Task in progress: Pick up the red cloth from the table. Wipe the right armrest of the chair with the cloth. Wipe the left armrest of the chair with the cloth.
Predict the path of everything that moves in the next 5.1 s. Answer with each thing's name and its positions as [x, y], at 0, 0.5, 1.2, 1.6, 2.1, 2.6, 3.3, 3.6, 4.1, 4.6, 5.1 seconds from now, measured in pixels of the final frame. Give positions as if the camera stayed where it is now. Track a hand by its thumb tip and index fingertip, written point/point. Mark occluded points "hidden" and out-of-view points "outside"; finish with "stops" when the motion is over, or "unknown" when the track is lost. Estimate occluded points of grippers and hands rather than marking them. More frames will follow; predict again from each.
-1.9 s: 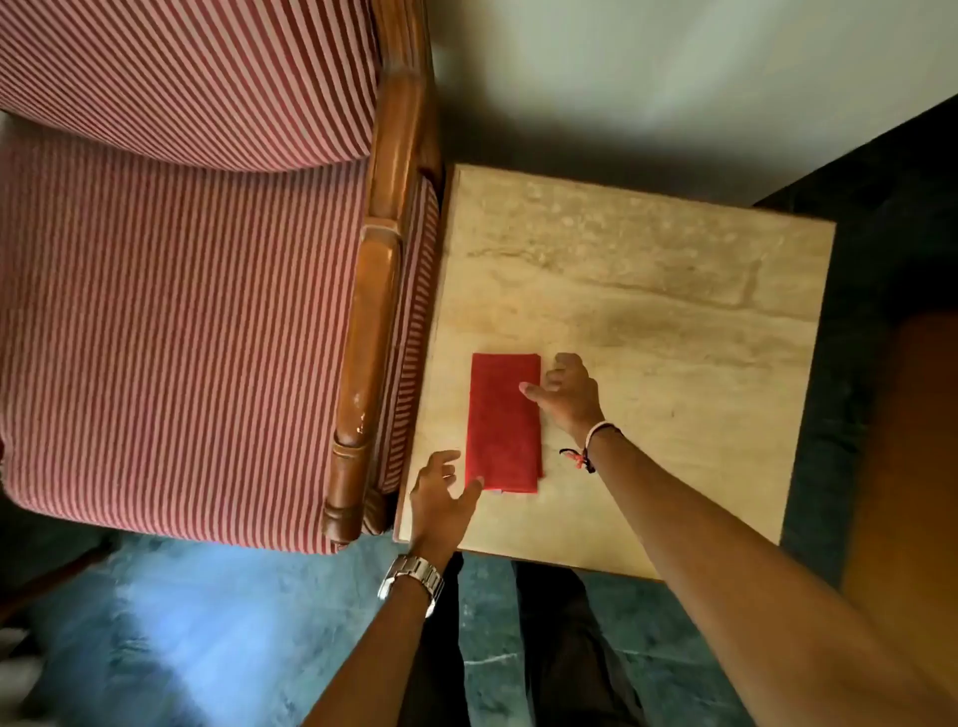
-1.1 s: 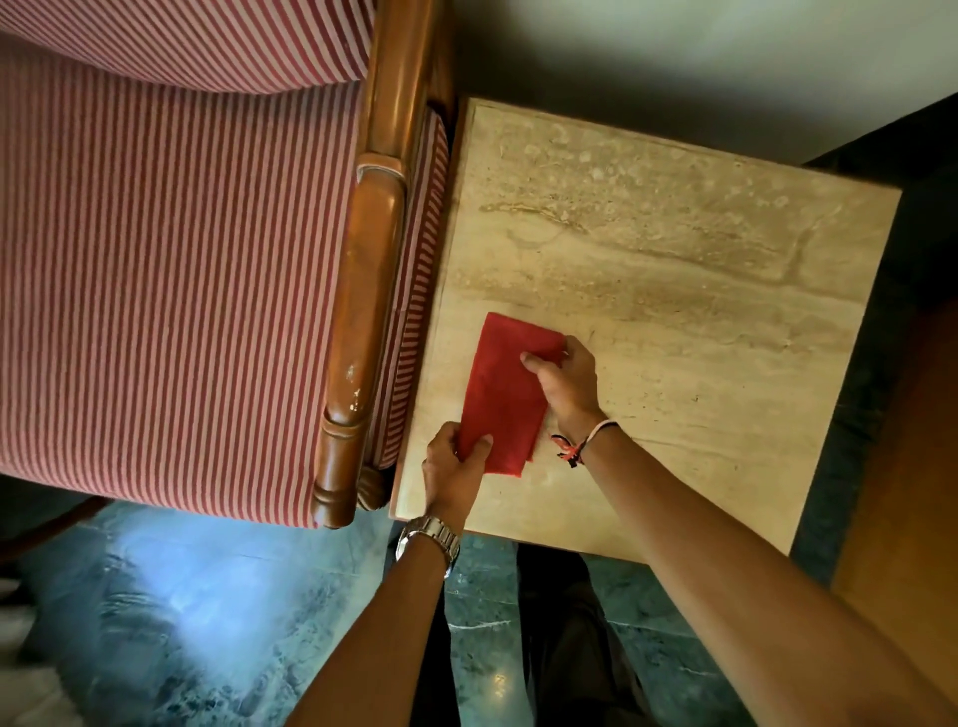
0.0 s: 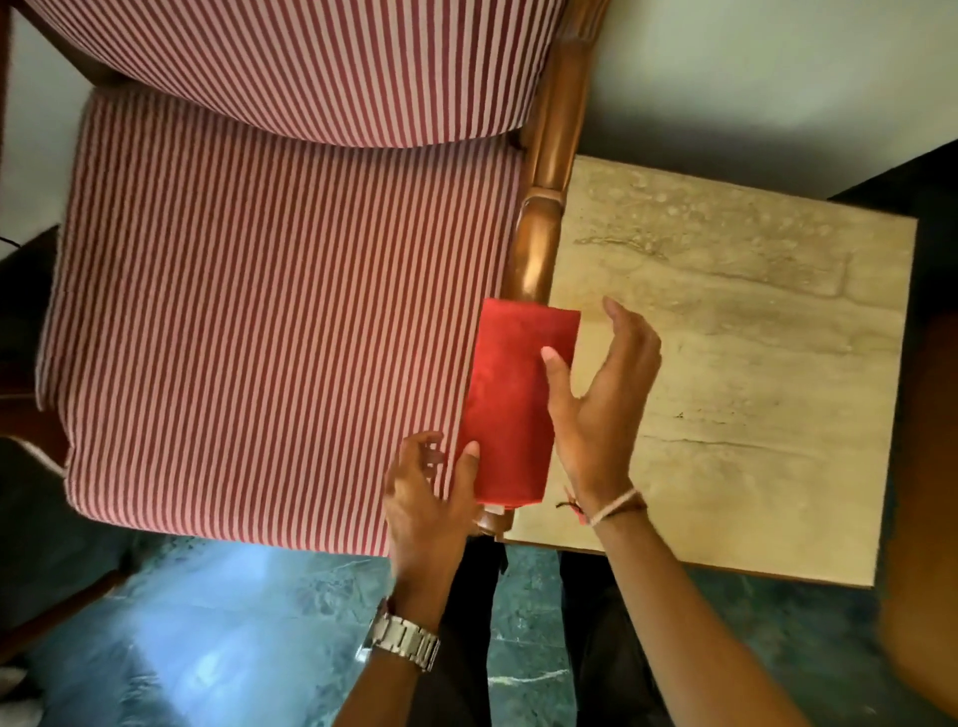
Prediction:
folded red cloth: [516, 400] [505, 382] [509, 384] [500, 414] [503, 408] [504, 377] [520, 328] [519, 332] [373, 319] outside outside
left hand: [471, 444]/[440, 433] [433, 366]/[418, 318] [428, 366]/[417, 318] [428, 365]/[417, 319] [427, 366]/[416, 319] [428, 367]/[415, 320] [496, 367]/[489, 370] [498, 383]/[487, 371] [364, 373]/[331, 374] outside outside
right hand: [551, 344]/[607, 307] [478, 363]/[527, 310] [476, 363]/[519, 308] [474, 401]/[509, 343] [475, 396]/[506, 336] [481, 360]/[514, 307] [565, 269]/[584, 249] [553, 265]/[556, 256] [401, 263]/[417, 259] outside/[15, 229] outside

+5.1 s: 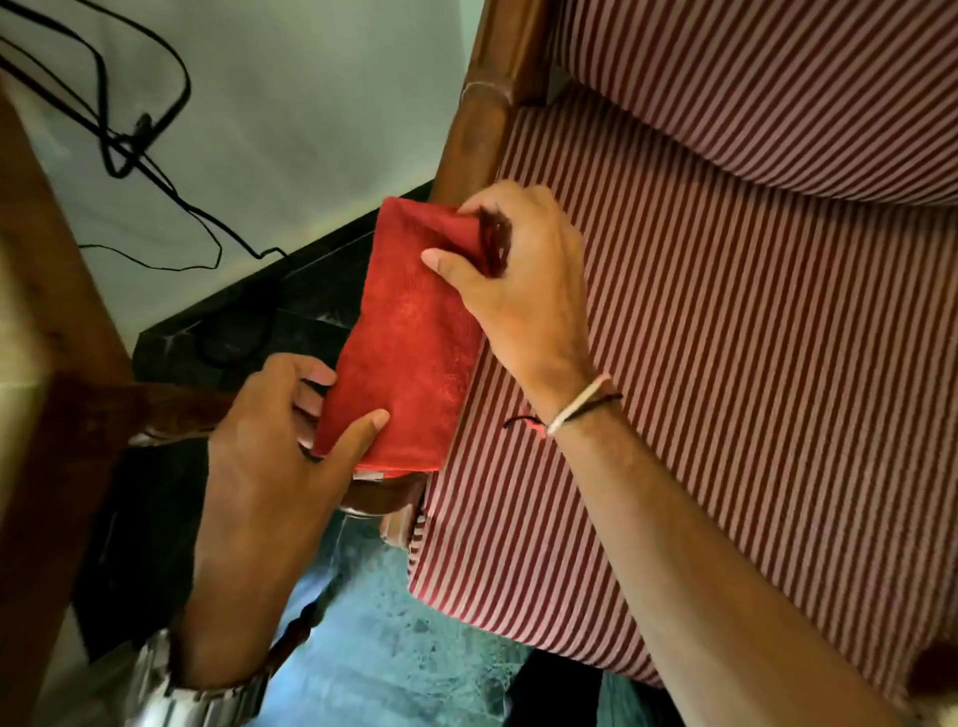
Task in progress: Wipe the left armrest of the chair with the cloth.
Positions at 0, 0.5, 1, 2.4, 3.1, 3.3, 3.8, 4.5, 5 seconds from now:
folded red cloth: [409, 336] [421, 325] [449, 247] [455, 214] [453, 221] [425, 314] [408, 377] [436, 380] [683, 408]
left hand: [389, 421]/[333, 379] [482, 329]/[450, 225] [500, 237]/[486, 157] [494, 226]/[493, 138] [490, 240]/[498, 142] [467, 329]/[464, 246] [360, 397]/[329, 353] [405, 400]/[371, 409] [645, 442]/[627, 446]
right hand: [427, 242]/[462, 217] [531, 362]/[566, 317] [529, 366]/[565, 319] [529, 363]/[565, 318] [530, 365]/[564, 318] [530, 364]/[564, 316] [494, 266]/[501, 254] [488, 293]/[504, 283] [770, 283]/[792, 278]

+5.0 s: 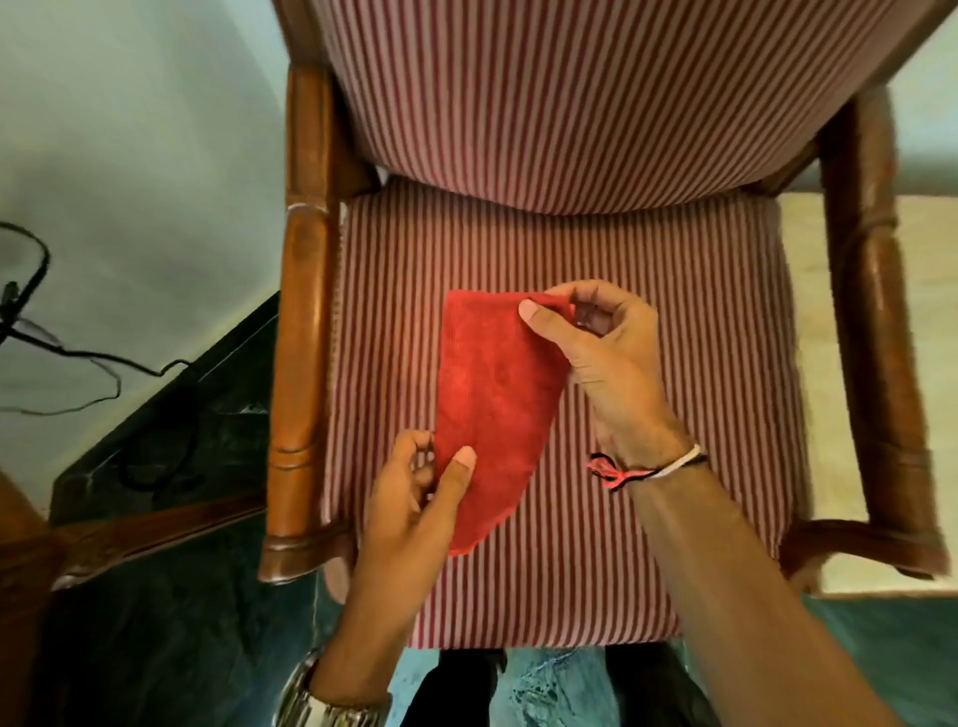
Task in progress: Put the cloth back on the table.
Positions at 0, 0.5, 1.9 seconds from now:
folded red cloth: [494, 412] [886, 412] [900, 397]
left hand: [470, 446]/[466, 452] [912, 503]/[815, 432] [894, 427]/[874, 361]
right hand: [525, 307]/[541, 299] [917, 267]/[945, 264] [916, 379]/[920, 352]

